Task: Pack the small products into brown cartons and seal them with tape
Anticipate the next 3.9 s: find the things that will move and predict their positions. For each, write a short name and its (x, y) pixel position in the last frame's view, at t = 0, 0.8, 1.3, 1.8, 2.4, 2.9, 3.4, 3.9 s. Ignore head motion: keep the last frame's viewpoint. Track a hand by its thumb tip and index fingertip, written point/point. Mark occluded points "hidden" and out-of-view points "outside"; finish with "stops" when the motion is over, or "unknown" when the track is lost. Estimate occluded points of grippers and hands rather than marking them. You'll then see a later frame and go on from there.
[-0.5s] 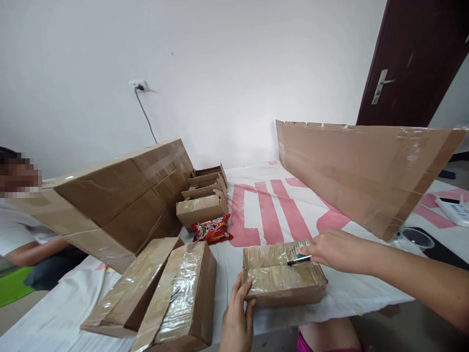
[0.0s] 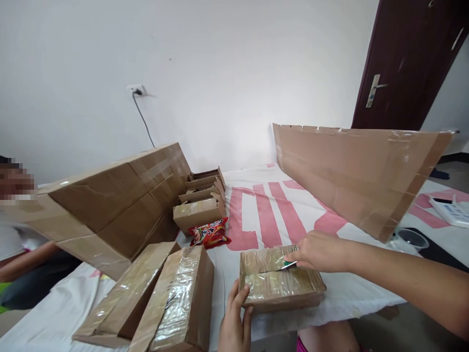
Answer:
small taped brown carton: (281, 278) (279, 274) (281, 276) (283, 281) (294, 285) (298, 281) (302, 277) (305, 286)
green utility knife: (291, 264) (303, 251) (301, 242) (286, 257) (308, 273) (333, 261) (340, 255) hidden
left hand: (246, 306)/(246, 287) (248, 296)/(238, 281) (251, 289)/(239, 285) (250, 293)/(245, 286) (258, 296)/(257, 294) (253, 296)/(253, 305) (263, 303)/(259, 281) (255, 317)/(268, 313)
right hand: (300, 262)/(291, 261) (313, 247)/(303, 248) (309, 241)/(297, 241) (293, 251)/(281, 255) (319, 269)/(309, 268) (344, 260)/(333, 262) (335, 246)/(340, 260) (329, 255)/(328, 252)

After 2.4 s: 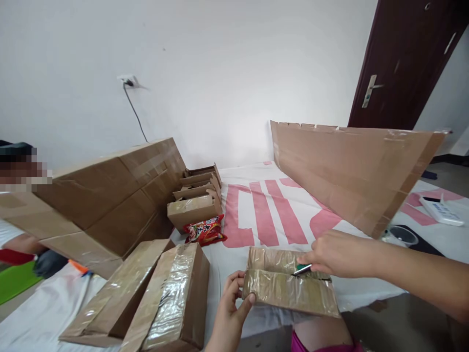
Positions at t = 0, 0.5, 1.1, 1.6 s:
small taped brown carton: (290, 282) (294, 277) (297, 274) (301, 282)
green utility knife: (303, 269) (328, 257) (335, 251) hidden
left hand: (253, 293)/(253, 291) (249, 293)/(249, 302) (259, 299)/(255, 278) (250, 313)/(264, 310)
right hand: (315, 265)/(305, 264) (340, 256)/(328, 259) (330, 243)/(334, 256) (324, 251)/(323, 249)

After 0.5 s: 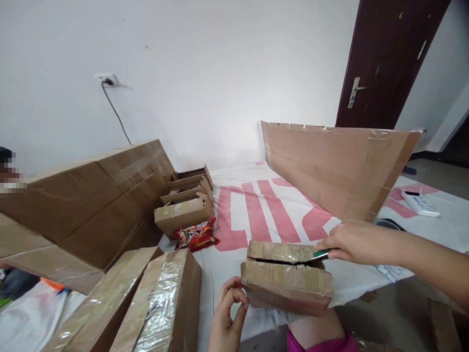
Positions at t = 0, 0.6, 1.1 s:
left hand: (243, 297)/(243, 307) (253, 303)/(249, 281) (244, 318)/(258, 313)
right hand: (330, 254)/(320, 257) (322, 241)/(326, 253) (316, 249)/(315, 247)

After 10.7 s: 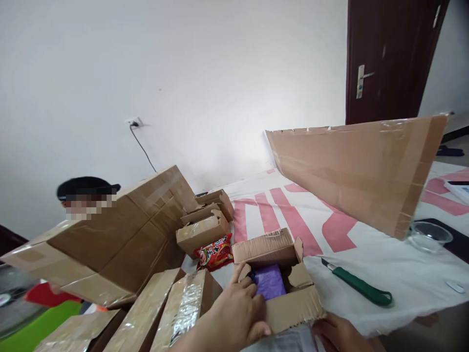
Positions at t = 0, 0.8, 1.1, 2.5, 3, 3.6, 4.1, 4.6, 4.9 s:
small taped brown carton: (277, 284) (274, 283) (272, 282) (256, 259) (256, 259) (260, 263) (260, 255) stops
green utility knife: (358, 283) (358, 283) (358, 283) (358, 283) (358, 283) (358, 283) (358, 283) (337, 275) (334, 267)
purple tissue pack: (269, 282) (261, 285) (259, 286) (306, 303) (297, 223) (309, 238) (290, 312) (279, 316) (279, 316)
left hand: (275, 329)/(260, 312) (230, 323)/(239, 310) (233, 324)/(243, 314) (299, 330)/(286, 292) (288, 247)/(273, 219) (247, 257)/(249, 235) (247, 260)/(245, 258) (242, 259)/(245, 251) (246, 271)/(245, 250)

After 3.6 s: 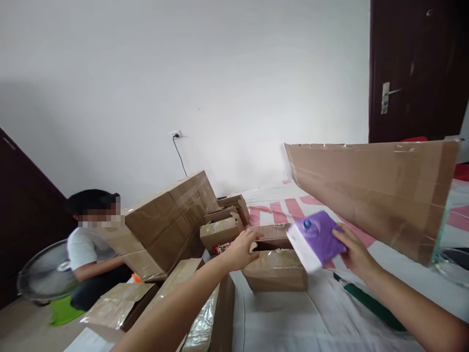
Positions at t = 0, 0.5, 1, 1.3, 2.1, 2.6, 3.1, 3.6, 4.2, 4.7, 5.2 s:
small taped brown carton: (273, 260) (273, 257) (271, 256) (271, 255) (271, 254) stops
green utility knife: (369, 302) (369, 302) (350, 289) (347, 280) (272, 276) (271, 276) (273, 276) (273, 275) (271, 272) (276, 269) (281, 279)
purple tissue pack: (317, 241) (300, 313) (301, 317) stops
left hand: (261, 254)/(264, 235) (260, 260)/(258, 258) (256, 258)/(259, 252) (258, 269)/(259, 251) (261, 282)/(257, 256) (261, 283)/(257, 259) stops
right hand: (330, 229)/(328, 230) (305, 295)/(308, 294) (347, 289)/(343, 277) (355, 290)/(349, 275) (285, 288)/(276, 274) (282, 290)/(275, 275) (284, 286)/(277, 272) (285, 288)/(277, 273) (286, 284)/(275, 269) (288, 277)/(277, 264) (282, 276)/(280, 269)

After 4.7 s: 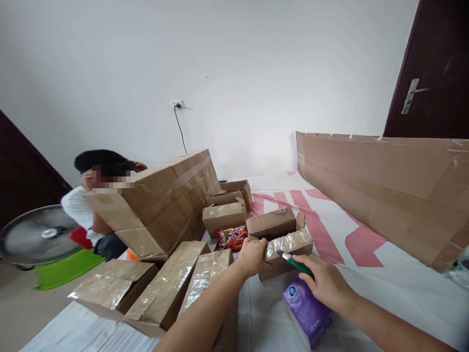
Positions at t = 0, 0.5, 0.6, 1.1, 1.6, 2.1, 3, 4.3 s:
green utility knife: (296, 263) (301, 274) (300, 268) (307, 255) (308, 261) (308, 261) (313, 270) (310, 273)
left hand: (270, 270)/(265, 249) (271, 270)/(266, 250) (274, 271)/(266, 251) (275, 251)/(273, 240) (274, 255)/(278, 259) (276, 260)/(279, 263) (278, 245)/(273, 247) (272, 271)/(283, 269)
right hand: (304, 271)/(292, 257) (300, 270)/(294, 262) (302, 273)/(298, 261) (307, 261)/(299, 244) (309, 266)/(301, 252) (308, 266)/(301, 253) (312, 274)/(306, 263) (312, 280)/(304, 267)

